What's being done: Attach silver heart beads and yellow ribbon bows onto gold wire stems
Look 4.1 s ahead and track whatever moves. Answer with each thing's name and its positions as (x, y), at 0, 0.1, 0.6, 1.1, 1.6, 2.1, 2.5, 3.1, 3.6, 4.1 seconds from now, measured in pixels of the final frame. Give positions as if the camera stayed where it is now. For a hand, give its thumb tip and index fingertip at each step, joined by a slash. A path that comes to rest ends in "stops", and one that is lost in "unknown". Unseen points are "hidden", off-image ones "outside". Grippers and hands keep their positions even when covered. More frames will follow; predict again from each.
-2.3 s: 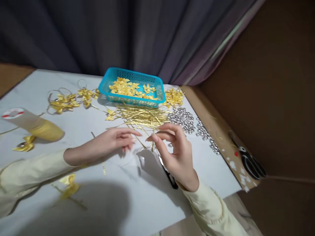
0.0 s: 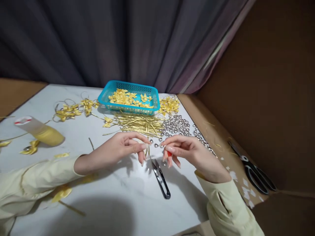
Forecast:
small red needle threader: (169, 153) (158, 149) (141, 154) (143, 147) hidden hidden hidden hidden hidden hidden
short gold wire stem: (147, 150) (145, 146) (140, 151) (141, 149) (142, 148) stops
left hand: (150, 145)/(151, 147) (145, 141)/(143, 147) (144, 141)/(142, 146) (143, 142)/(138, 151) (144, 144)/(139, 152) (143, 148)/(140, 154) (142, 148)/(138, 157) (141, 148)/(137, 157) (141, 148)/(138, 157) (137, 148)/(137, 156)
right hand: (166, 147)/(161, 148) (157, 146)/(153, 146) (142, 151)/(142, 153) (137, 152)/(140, 149) (143, 148)/(139, 153) (142, 151)/(144, 141) (138, 151)/(142, 146) (138, 150)/(142, 146) stops

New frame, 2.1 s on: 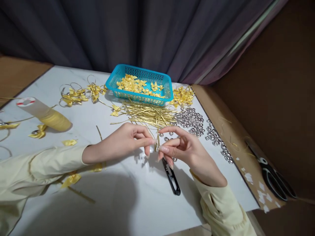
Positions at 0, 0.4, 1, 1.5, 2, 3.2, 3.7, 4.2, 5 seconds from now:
left hand: (158, 143)/(153, 148) (156, 143)/(152, 152) (155, 142)/(150, 151) (155, 142)/(151, 152) (150, 141)/(150, 150) (137, 142)/(144, 134) (130, 141)/(129, 138) (129, 139)/(126, 145) (119, 182)/(124, 163)
right hand: (158, 147)/(159, 135) (154, 146)/(157, 140) (154, 145)/(157, 140) (154, 144)/(157, 139) (153, 143)/(156, 138) (157, 137)/(155, 135) (159, 136)/(157, 136) (157, 137)/(156, 140) (160, 139)/(159, 143)

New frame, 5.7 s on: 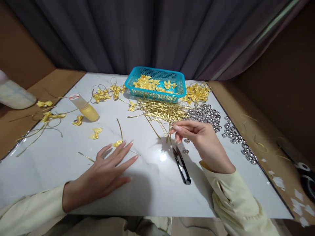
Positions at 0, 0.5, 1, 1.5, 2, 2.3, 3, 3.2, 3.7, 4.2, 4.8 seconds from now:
short gold wire stem: (169, 135) (169, 135) (169, 136) (165, 139) (164, 141) (162, 146) (167, 135) (164, 136) stops
thin metal needle: (134, 152) hidden hidden hidden hidden (128, 154) (162, 129) (162, 131) (164, 133) (164, 134) hidden
left hand: (128, 173)/(136, 159) (133, 183)/(145, 164) (130, 203)/(140, 184) (124, 215)/(131, 208) (129, 213)/(138, 213) (128, 160)/(128, 166) (162, 131)/(160, 138) (161, 133)/(159, 139) (163, 132)/(159, 139) (162, 134)/(161, 141) (162, 134)/(161, 141)
right hand: (173, 127)/(173, 129) (172, 126)/(172, 130) (172, 128)/(172, 129) (170, 130)/(170, 129) (166, 135)/(166, 131) (163, 142)/(163, 142) (168, 133)/(167, 138) stops

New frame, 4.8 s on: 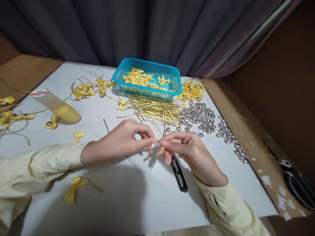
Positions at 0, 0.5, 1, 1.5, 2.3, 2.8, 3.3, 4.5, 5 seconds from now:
right hand: (161, 141)/(161, 147) (160, 140)/(159, 146) (158, 139)/(161, 145) (156, 138)/(161, 142) (162, 139)/(160, 133) (161, 139)/(163, 135) stops

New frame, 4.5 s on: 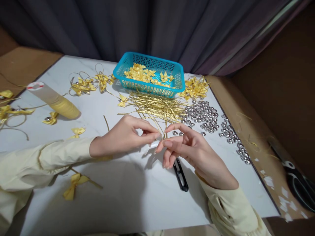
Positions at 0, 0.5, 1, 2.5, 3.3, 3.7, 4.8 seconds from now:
left hand: (157, 135)/(158, 143) (159, 135)/(161, 145) (159, 133)/(161, 142) (160, 146)/(156, 150) (161, 147)/(158, 152) (163, 144)/(162, 148) (163, 146)/(168, 138)
right hand: (164, 140)/(166, 132) (162, 141)/(167, 133) (163, 144)/(169, 137) (165, 148)/(171, 143) (165, 148)/(172, 144) (166, 147)/(173, 142) (165, 148)/(176, 140)

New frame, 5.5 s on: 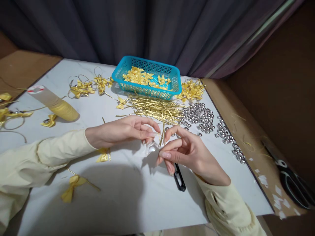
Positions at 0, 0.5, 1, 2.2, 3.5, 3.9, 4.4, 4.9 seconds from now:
left hand: (158, 138)/(162, 134) (158, 145)/(166, 144) (157, 145)/(164, 148) (158, 151)/(160, 153) (160, 144)/(154, 150) (149, 144)/(151, 152) (151, 142)/(152, 149) (151, 136)/(151, 144)
right hand: (161, 153)/(168, 143) (162, 150)/(171, 141) (162, 150)/(170, 141) (161, 151)/(169, 142) (164, 151)/(172, 142) (165, 151)/(166, 142) (162, 147)/(164, 142) (173, 131)/(173, 135)

